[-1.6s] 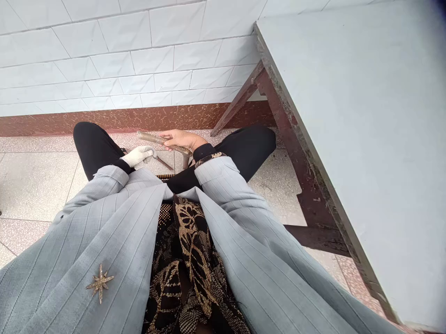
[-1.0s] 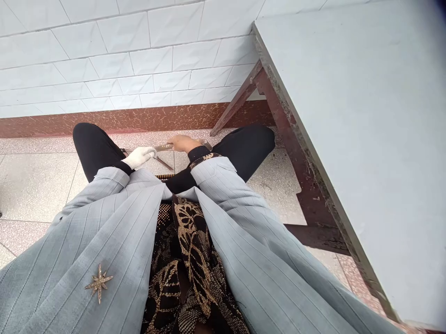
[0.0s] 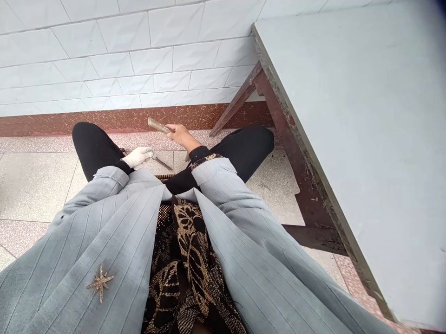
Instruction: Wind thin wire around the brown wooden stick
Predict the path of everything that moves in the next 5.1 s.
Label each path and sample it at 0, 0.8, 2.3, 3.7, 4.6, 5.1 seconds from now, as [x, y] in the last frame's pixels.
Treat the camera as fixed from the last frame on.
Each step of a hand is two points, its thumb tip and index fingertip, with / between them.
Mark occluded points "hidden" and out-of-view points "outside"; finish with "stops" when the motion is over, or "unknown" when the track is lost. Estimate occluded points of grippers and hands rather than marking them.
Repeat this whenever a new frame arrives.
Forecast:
brown wooden stick with a bent end: [169, 132] [164, 153] [159, 144] [163, 155] [167, 154] [164, 157]
left hand: [153, 155]/[154, 158] [149, 148]/[150, 150] [154, 148]/[153, 153] [152, 153]/[153, 155] [153, 155]/[154, 159] [152, 153]/[154, 155]
right hand: [167, 136]/[163, 127] [166, 159]/[154, 155] [160, 149]/[150, 143] [167, 160]/[158, 159] [167, 159]/[165, 158] [167, 161]/[160, 162]

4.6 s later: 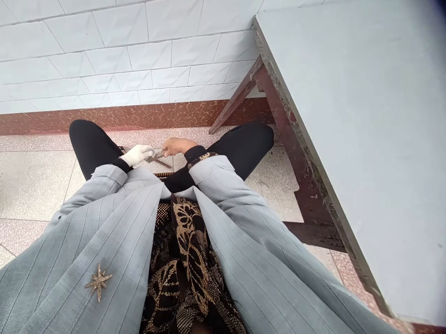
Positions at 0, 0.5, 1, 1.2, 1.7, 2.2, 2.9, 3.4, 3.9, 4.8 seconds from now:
brown wooden stick with a bent end: [166, 151] [163, 155] [165, 131] [168, 137] [164, 155] [162, 155] [169, 139] [166, 157] [158, 146] [164, 154]
left hand: [152, 153]/[153, 157] [151, 151]/[153, 153] [156, 153]/[154, 157] [156, 154]/[154, 158] [150, 150]/[152, 152] [150, 146]/[153, 147] [158, 156]/[156, 160] [151, 151]/[152, 154] [155, 149]/[153, 152] [152, 155]/[154, 158]
right hand: [166, 157]/[164, 156] [166, 159]/[159, 160] [163, 134]/[160, 131] [166, 142]/[165, 139] [167, 159]/[163, 158] [165, 159]/[160, 160] [168, 143]/[168, 141] [169, 161]/[165, 161] [162, 151]/[155, 150] [166, 159]/[164, 159]

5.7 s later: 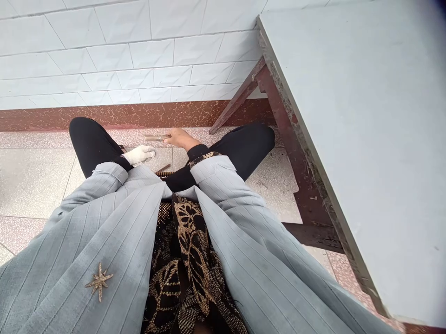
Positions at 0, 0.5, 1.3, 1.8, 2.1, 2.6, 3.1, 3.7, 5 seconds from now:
brown wooden stick with a bent end: [167, 138] [166, 153] [159, 136] [170, 144] [166, 152] [163, 150] [167, 133] [166, 151] [170, 146]
left hand: [157, 155]/[155, 158] [152, 152]/[153, 155] [155, 148]/[154, 152] [155, 154]/[154, 158] [152, 151]/[153, 154] [151, 145]/[151, 149] [155, 152]/[154, 156] [152, 152]/[154, 153] [155, 155]/[155, 158]
right hand: [165, 143]/[166, 143] [169, 157]/[166, 157] [160, 141]/[154, 139] [169, 150]/[168, 146] [168, 158]/[165, 156] [165, 154]/[158, 154] [166, 138]/[162, 136] [167, 156]/[165, 155] [168, 151]/[170, 149]

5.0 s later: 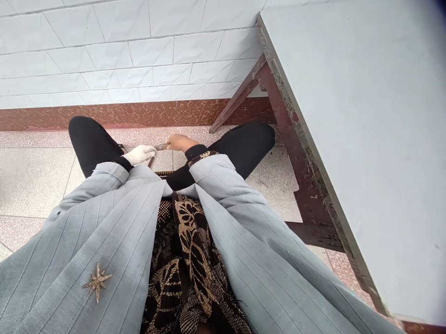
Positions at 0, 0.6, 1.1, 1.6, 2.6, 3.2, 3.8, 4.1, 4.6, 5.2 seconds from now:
brown wooden stick with a bent end: [169, 145] [164, 152] [164, 133] [169, 150] [169, 127] [168, 145] [164, 135] [165, 138] [164, 138] [168, 150]
left hand: [154, 153]/[155, 157] [148, 146]/[150, 148] [156, 150]/[153, 155] [154, 152]/[154, 155] [154, 147]/[153, 150] [153, 146]/[154, 150] [152, 143]/[152, 148] [155, 146]/[152, 152] [154, 152]/[154, 155] [152, 153]/[153, 156]
right hand: [168, 150]/[169, 148] [168, 155]/[161, 154] [164, 136]/[159, 134] [171, 153]/[170, 153] [169, 131]/[166, 131] [169, 148]/[167, 149] [164, 139]/[157, 137] [166, 141]/[164, 142] [161, 142]/[161, 143] [170, 153]/[165, 153]

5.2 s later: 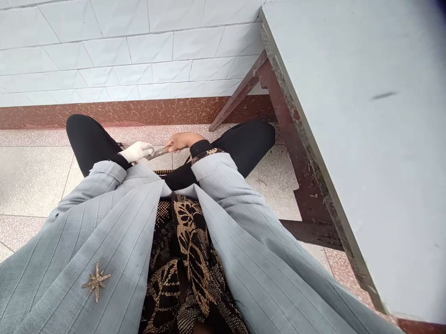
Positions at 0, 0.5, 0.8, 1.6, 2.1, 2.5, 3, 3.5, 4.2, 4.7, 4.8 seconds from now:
brown wooden stick with a bent end: [168, 148] [161, 135] [167, 128] [164, 148] [170, 128] [171, 137] [166, 151] [159, 131] [170, 139] [164, 146] [160, 138]
right hand: [170, 152]/[165, 152] [161, 140]/[156, 138] [167, 132]/[166, 133] [165, 155]/[162, 153] [169, 131]/[170, 132] [169, 140]/[171, 140] [169, 154]/[166, 155] [160, 137]/[157, 137] [169, 143]/[170, 144] [165, 151]/[161, 151] [162, 142]/[159, 143]

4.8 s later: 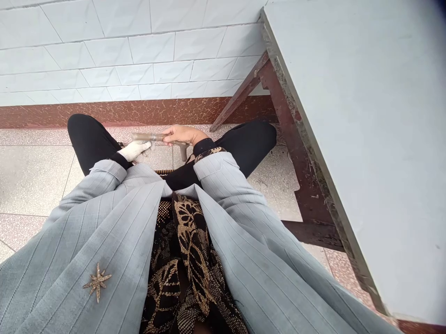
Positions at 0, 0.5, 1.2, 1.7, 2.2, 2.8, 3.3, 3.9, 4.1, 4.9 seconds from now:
brown wooden stick with a bent end: [161, 138] [171, 136] [166, 153] [167, 132] [170, 145] [164, 142] [171, 132] [169, 149] [168, 151] [170, 136]
left hand: [154, 143]/[152, 148] [157, 148]/[153, 154] [155, 146]/[151, 151] [156, 147]/[153, 154] [154, 149]/[153, 154] [153, 142]/[151, 147] [157, 149]/[154, 156] [154, 147]/[151, 152] [152, 144]/[150, 149] [158, 153]/[154, 157]
right hand: [163, 142]/[159, 143] [170, 141]/[172, 141] [167, 159]/[165, 157] [167, 136]/[169, 138] [170, 150]/[170, 151] [164, 148]/[161, 148] [169, 136]/[170, 135] [171, 154]/[171, 155] [170, 157]/[168, 156] [168, 139]/[170, 141]

